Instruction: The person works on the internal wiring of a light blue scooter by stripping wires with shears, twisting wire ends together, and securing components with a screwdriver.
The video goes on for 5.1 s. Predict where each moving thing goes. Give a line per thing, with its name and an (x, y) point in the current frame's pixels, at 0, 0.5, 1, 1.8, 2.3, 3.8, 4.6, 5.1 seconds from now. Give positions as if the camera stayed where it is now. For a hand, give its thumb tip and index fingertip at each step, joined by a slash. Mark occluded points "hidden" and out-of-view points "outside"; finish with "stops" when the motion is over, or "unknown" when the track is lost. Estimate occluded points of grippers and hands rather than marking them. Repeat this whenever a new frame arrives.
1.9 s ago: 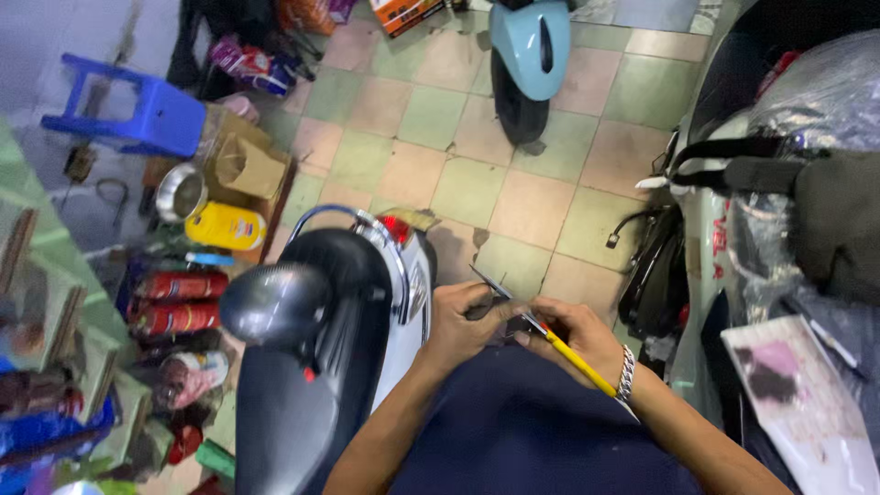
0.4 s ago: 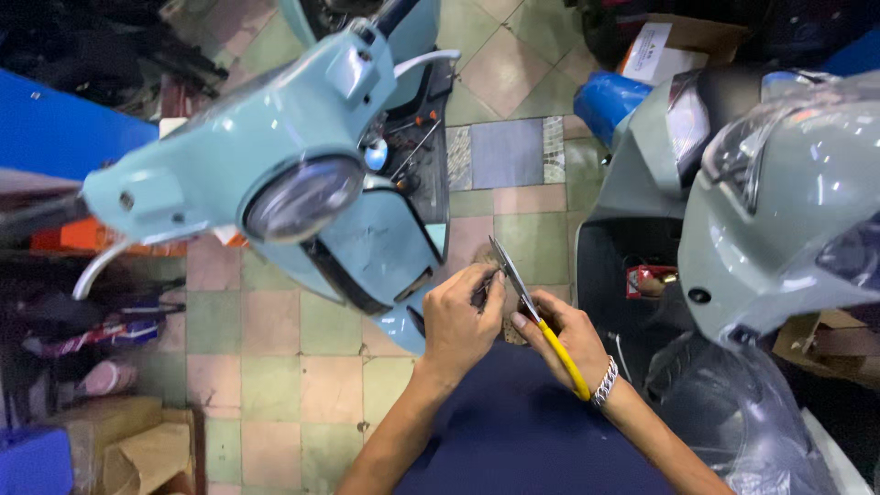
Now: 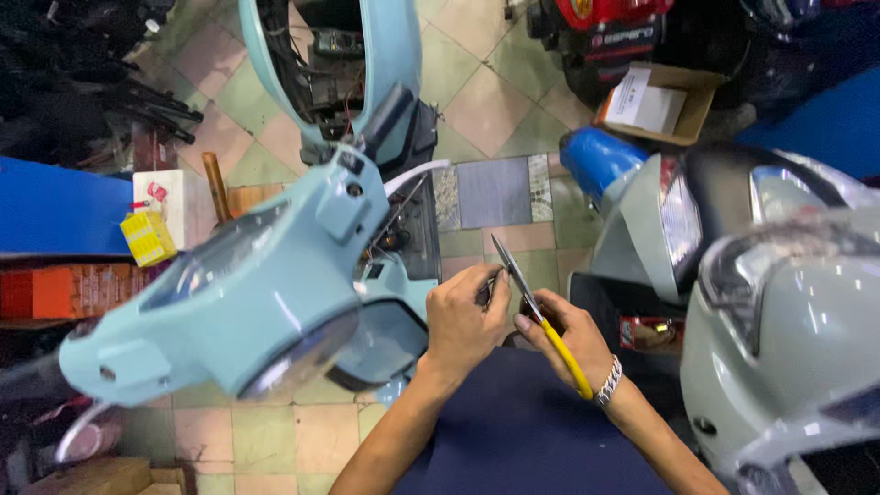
shears with yellow and red handles: (540, 318) (533, 163) outside outside outside outside outside outside
short thin wire: (495, 282) (485, 126) outside outside outside outside outside outside
left hand: (504, 275)/(499, 270) (483, 113)/(483, 112) outside outside outside outside outside outside
right hand: (519, 321)/(521, 309) (510, 164)/(521, 154) outside outside outside outside outside outside

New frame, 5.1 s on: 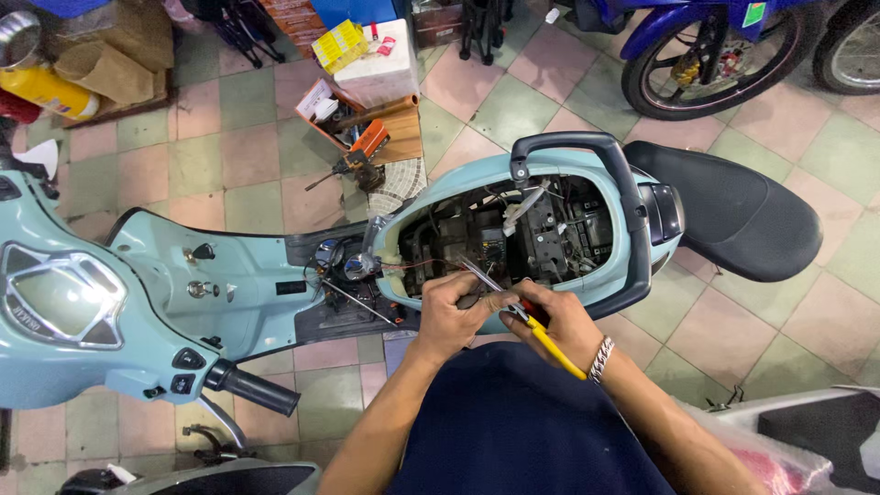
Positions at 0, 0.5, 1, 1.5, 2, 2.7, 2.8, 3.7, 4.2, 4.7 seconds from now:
shears with yellow and red handles: (524, 316) (525, 291) (502, 312) (505, 308) (505, 315) (504, 312) (505, 312) (545, 290) (745, 286) (726, 231)
short thin wire: (492, 289) (474, 262) (465, 246) (472, 258) (475, 260) (473, 260) (474, 261) (473, 257) (656, 215) (769, 215)
left hand: (512, 299)/(504, 283) (479, 264)/(459, 278) (467, 248)/(463, 250) (475, 264)/(471, 263) (477, 267)/(473, 265) (476, 265)/(473, 266) (477, 266)/(474, 265) (486, 271)/(449, 276) (656, 233)/(662, 227) (759, 212)/(758, 217)
right hand: (505, 319)/(508, 301) (503, 292)/(516, 288) (482, 324)/(491, 310) (487, 312)/(489, 305) (487, 317)/(492, 306) (484, 313)/(488, 301) (487, 312)/(489, 303) (529, 296)/(558, 289) (720, 295)/(742, 287) (705, 236)/(733, 241)

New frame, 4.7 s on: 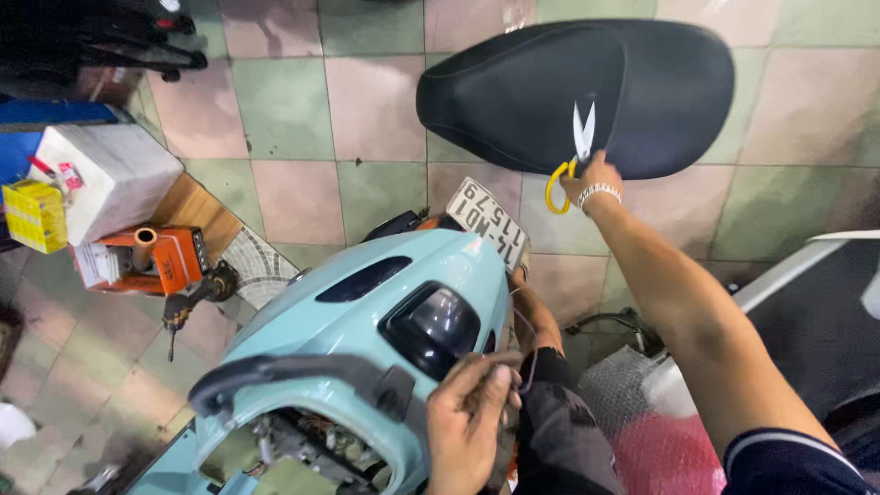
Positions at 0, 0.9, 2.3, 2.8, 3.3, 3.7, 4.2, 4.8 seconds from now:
short thin wire: (529, 351) outside outside outside outside outside outside outside
left hand: (506, 373)/(516, 361) outside outside outside outside outside outside outside
right hand: (560, 179)/(602, 155) outside outside outside outside outside outside outside

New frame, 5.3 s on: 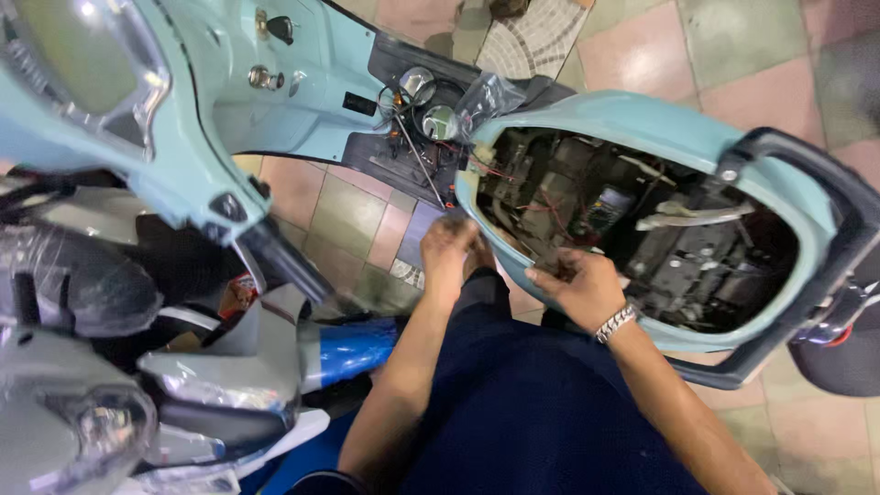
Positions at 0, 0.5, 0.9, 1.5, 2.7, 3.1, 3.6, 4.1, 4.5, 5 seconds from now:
short thin wire: (531, 267) (485, 218) (481, 213) (534, 191) (680, 232) (702, 238) (709, 249) (714, 248) stops
small silver screw: hidden hidden hidden (456, 161) (679, 221) (694, 224) (682, 234) (687, 230) (691, 227) (706, 226)
left hand: (470, 232)/(467, 226) (429, 170)/(425, 168) (432, 166)/(427, 163) (461, 166)/(461, 162) (671, 216)/(676, 191) (675, 232)/(683, 209) (676, 231)/(678, 219) (675, 230)/(683, 211) (676, 233)/(686, 208) (694, 239)/(707, 206)
right hand: (527, 278)/(541, 278) (484, 221)/(486, 227) (481, 215)/(481, 222) (537, 196)/(532, 201) (673, 241)/(678, 230) (697, 251)/(715, 236) (722, 266)/(753, 243) (718, 266)/(751, 244) (720, 265)/(747, 243) (716, 255)/(731, 237)

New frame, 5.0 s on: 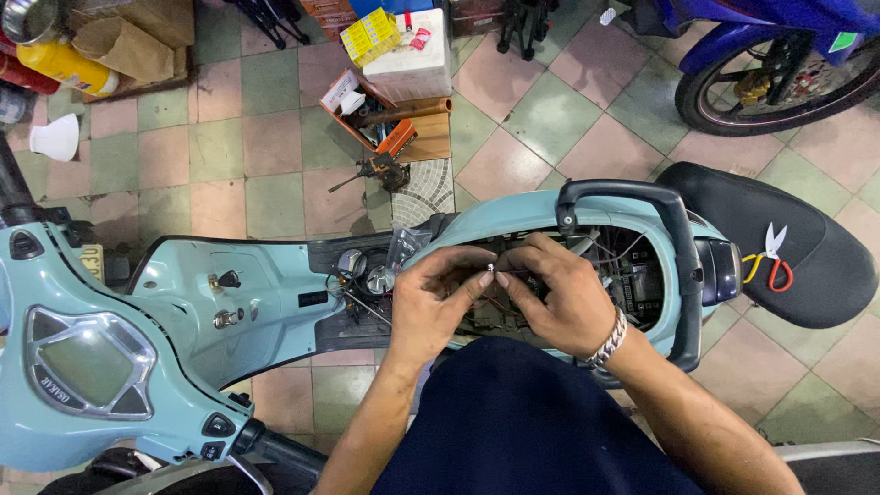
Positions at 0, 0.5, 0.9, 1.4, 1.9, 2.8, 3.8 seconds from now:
short thin wire: (500, 272) (508, 271) (516, 275) (515, 276) (521, 278) (482, 305) (435, 328)
small silver screw: (491, 267) (497, 268) (503, 275) (504, 277) (509, 280) (471, 304) (423, 309)
left hand: (488, 277)/(486, 256) (490, 269)/(495, 259) (482, 294)/(499, 275) (493, 284)/(493, 269) (497, 289)/(504, 263) (473, 316)/(467, 298) (418, 310)/(417, 302)
right hand: (502, 280)/(503, 266) (507, 277)/(510, 266) (513, 280)/(516, 269) (510, 283)/(513, 271) (513, 282)/(510, 274) (482, 312)/(483, 300) (447, 350)/(450, 340)

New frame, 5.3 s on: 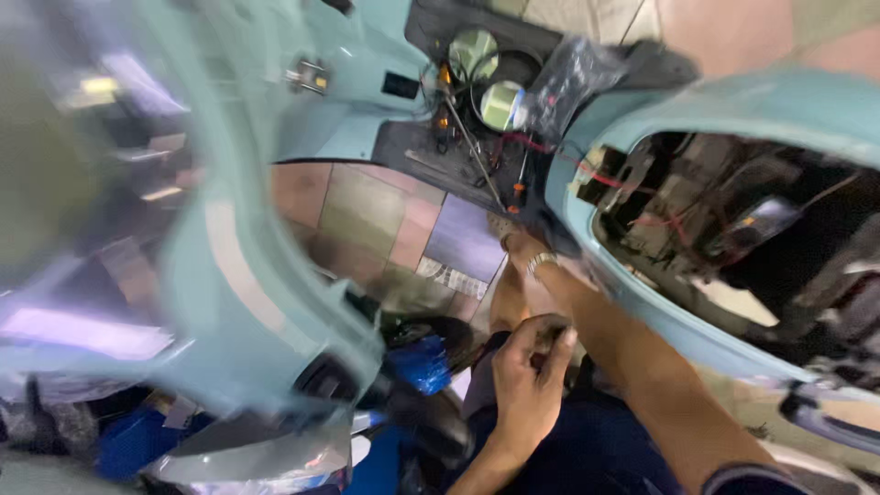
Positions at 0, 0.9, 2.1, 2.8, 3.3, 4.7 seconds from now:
short thin wire: (561, 331) (778, 360) hidden hidden hidden hidden
small silver screw: (569, 329) (791, 356) hidden hidden hidden hidden
orange and black screwdriver: (518, 191) (750, 436) outside outside outside outside
left hand: (568, 337)/(562, 331) (782, 378)/(786, 345) outside outside outside outside
right hand: (517, 251)/(519, 233) (730, 453)/(751, 431) outside outside outside outside

